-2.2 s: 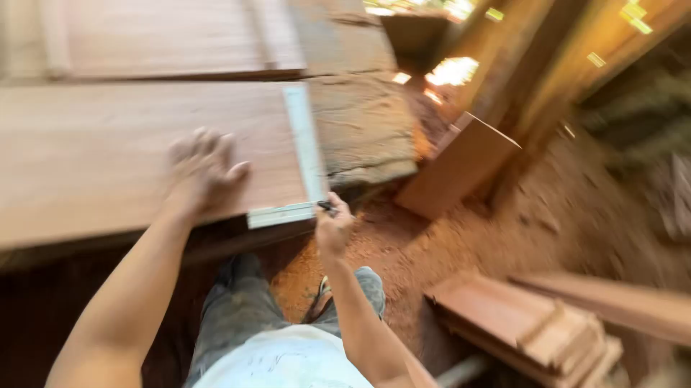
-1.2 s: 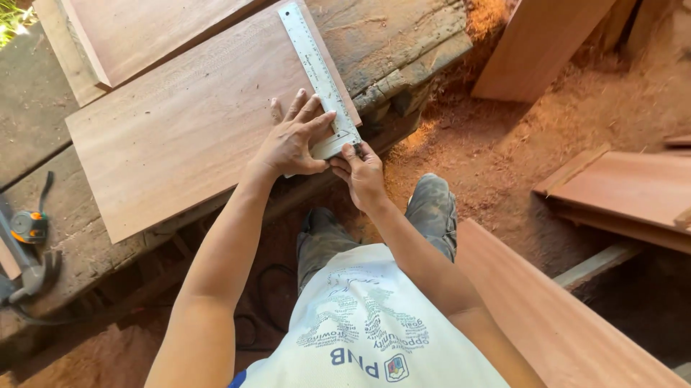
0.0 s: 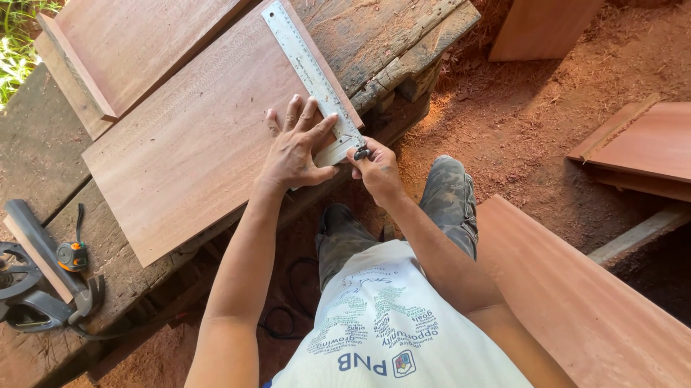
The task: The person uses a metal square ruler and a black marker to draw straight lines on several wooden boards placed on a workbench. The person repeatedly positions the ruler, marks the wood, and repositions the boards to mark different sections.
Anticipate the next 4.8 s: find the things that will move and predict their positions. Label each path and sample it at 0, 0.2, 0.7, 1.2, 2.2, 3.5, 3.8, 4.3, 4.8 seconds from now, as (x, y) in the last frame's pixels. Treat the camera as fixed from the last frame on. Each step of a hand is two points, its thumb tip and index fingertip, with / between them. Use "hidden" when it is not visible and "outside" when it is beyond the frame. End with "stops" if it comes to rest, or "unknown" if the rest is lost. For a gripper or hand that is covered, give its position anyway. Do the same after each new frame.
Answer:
metal square ruler: (314, 84) (314, 84) (315, 86) (318, 90) (303, 100) (305, 90) (304, 92) (487, 88) (649, 131)
black marker pen: (362, 153) (363, 153) (364, 155) (367, 160) (314, 17) (387, 156) (391, 152) (547, 155) (641, 223)
flat wooden board: (216, 127) (216, 127) (216, 127) (216, 127) (216, 127) (216, 127) (216, 127) (216, 127) (227, 141)
left hand: (332, 175)/(334, 118) (331, 176)/(336, 117) (339, 188)/(321, 100) (337, 186)/(326, 105) (320, 190)/(315, 109) (327, 185)/(316, 105) (327, 186)/(316, 104) (196, 196)/(148, 189) (171, 241)/(149, 239)
right hand: (349, 150)/(344, 146) (349, 151)/(345, 145) (351, 151)/(347, 147) (354, 157)/(350, 156) (301, 11)/(293, 9) (369, 161)/(375, 165) (377, 158)/(368, 153) (518, 158)/(514, 161) (662, 210)/(655, 185)

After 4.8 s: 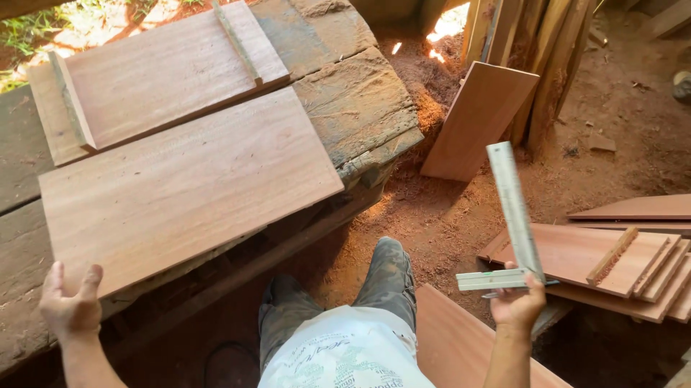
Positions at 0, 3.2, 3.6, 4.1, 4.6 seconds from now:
metal square ruler: (516, 224) (255, 232) (163, 224) (166, 220) (161, 218)
black marker pen: (523, 289) (261, 236) (257, 228) (256, 219) (256, 218)
flat wooden board: (189, 192) (238, 152) stops
right hand: (532, 278)/(525, 262) (262, 241)/(249, 224) (254, 233)/(237, 220) (255, 228)/(239, 214) (252, 226)/(240, 211)

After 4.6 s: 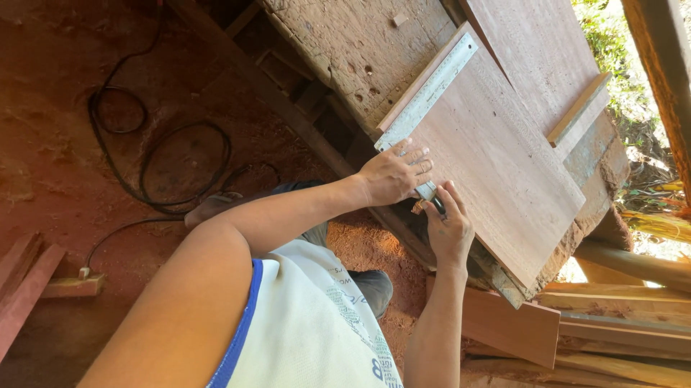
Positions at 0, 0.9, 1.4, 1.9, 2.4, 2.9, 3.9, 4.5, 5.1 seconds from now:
metal square ruler: (419, 101) (424, 100) (423, 105) (436, 84) (442, 86) (439, 86) (407, 133) stops
black marker pen: (438, 205) (446, 203) (501, 146) (448, 100) (427, 96) (424, 90) (476, 36) (484, 27) (493, 34)
left hand: (418, 190)/(431, 171) (421, 193)/(436, 172) (422, 195)/(435, 174) (421, 193)/(435, 173) (425, 197)/(434, 178) (424, 195)/(433, 177) (411, 207)/(423, 191) (409, 216)/(419, 193) (409, 210)/(420, 194)
right hand: (427, 201)/(442, 186) (433, 200)/(449, 184) (505, 127)/(482, 127) (425, 108)/(427, 100) (401, 120)/(410, 119) (399, 119)/(410, 116) (452, 52)/(460, 50) (456, 43)/(463, 43) (465, 43)/(471, 45)

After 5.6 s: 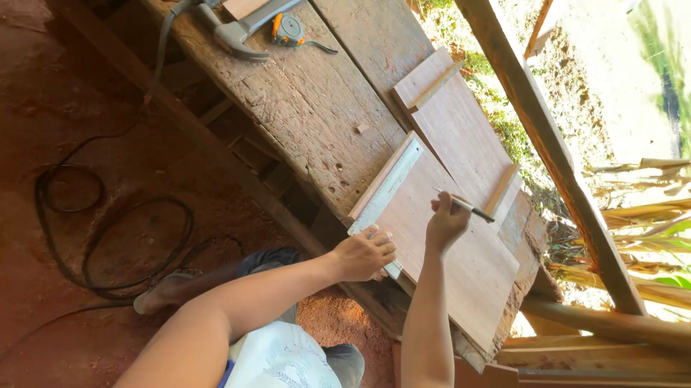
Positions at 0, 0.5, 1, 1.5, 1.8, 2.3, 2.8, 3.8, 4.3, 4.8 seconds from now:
metal square ruler: (380, 197) (382, 195) (386, 182) (419, 281) (501, 344) (498, 329) (415, 354) outside outside outside
black marker pen: (466, 206) (449, 156) (411, 281) (418, 296) (474, 345) (469, 331) (398, 367) outside outside outside
flat wooden board: (437, 239) (437, 239) (437, 239) (437, 239) (437, 239) (445, 222) (406, 232) (501, 183) (461, 240) (451, 203)
left hand: (382, 271)/(392, 253) (383, 267)/(394, 252) (392, 260)/(400, 240) (399, 376)/(423, 357) (392, 266)/(401, 243) (360, 193)/(362, 167) (377, 254)/(372, 250) (493, 175)/(462, 167) (493, 231)/(489, 204) (505, 216)/(484, 187)
right hand: (447, 190)/(451, 193) (430, 153)/(426, 151) (413, 283)/(415, 272) (409, 300)/(390, 281) (472, 323)/(472, 314) (463, 323)/(460, 325) (392, 350)/(393, 351) outside/(393, 384) outside outside

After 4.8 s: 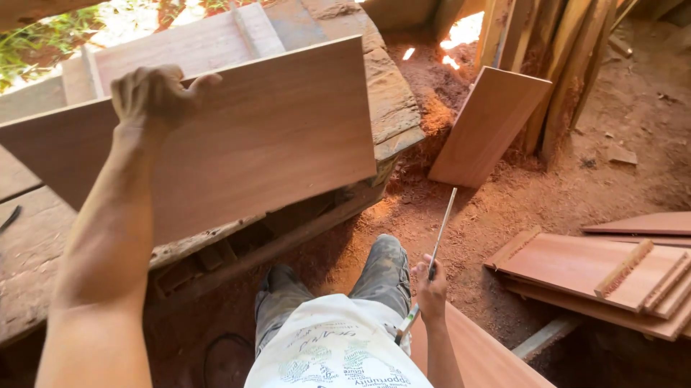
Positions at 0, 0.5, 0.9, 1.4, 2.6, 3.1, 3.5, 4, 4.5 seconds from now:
metal square ruler: (438, 237) (450, 253) (416, 196) (335, 174) (340, 155) stops
black marker pen: (432, 272) (446, 282) (418, 228) (401, 195) (385, 206) stops
flat wooden board: (211, 145) (234, 168) (234, 174) stops
left hand: (230, 90)/(196, 103) (229, 106)/(211, 119) (284, 159)/(276, 147) (337, 255)/(337, 224) (345, 183)/(326, 130) (343, 191)/(327, 130) stops
right hand: (422, 263)/(424, 257) (433, 269)/(437, 263) (391, 228)/(401, 225) (387, 190)/(381, 194) (363, 201)/(360, 198) stops

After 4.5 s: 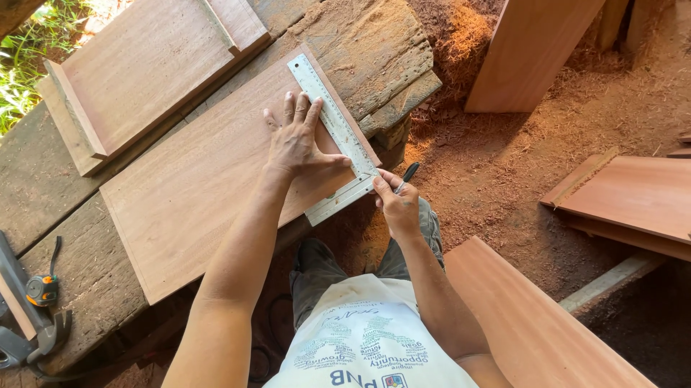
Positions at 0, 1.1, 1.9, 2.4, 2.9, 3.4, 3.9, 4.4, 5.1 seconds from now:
metal square ruler: (339, 127) (336, 128) (339, 128) (339, 126) (327, 148) (191, 231) (173, 251) (173, 249) (205, 196)
black marker pen: (406, 179) (399, 160) (400, 151) (407, 161) (361, 200) (263, 267) (260, 264) (285, 224) (314, 186)
flat wooden board: (234, 172) (234, 172) (234, 172) (234, 172) (234, 172) (234, 172) (236, 188) (225, 196) (195, 172)
left hand: (350, 170)/(318, 101) (349, 172)/(317, 103) (348, 171)/(316, 101) (349, 171)/(317, 101) (345, 229)/(329, 183) (250, 248)/(243, 238) (253, 278)/(240, 275) (252, 265)/(225, 247) (272, 210)/(263, 191)
right hand: (376, 178)/(369, 171) (378, 149)/(374, 152) (376, 146)/(373, 144) (396, 167)/(399, 181) (338, 198)/(340, 197) (276, 263)/(244, 249) (266, 255)/(234, 254) (298, 219)/(261, 206) (322, 192)/(288, 166)

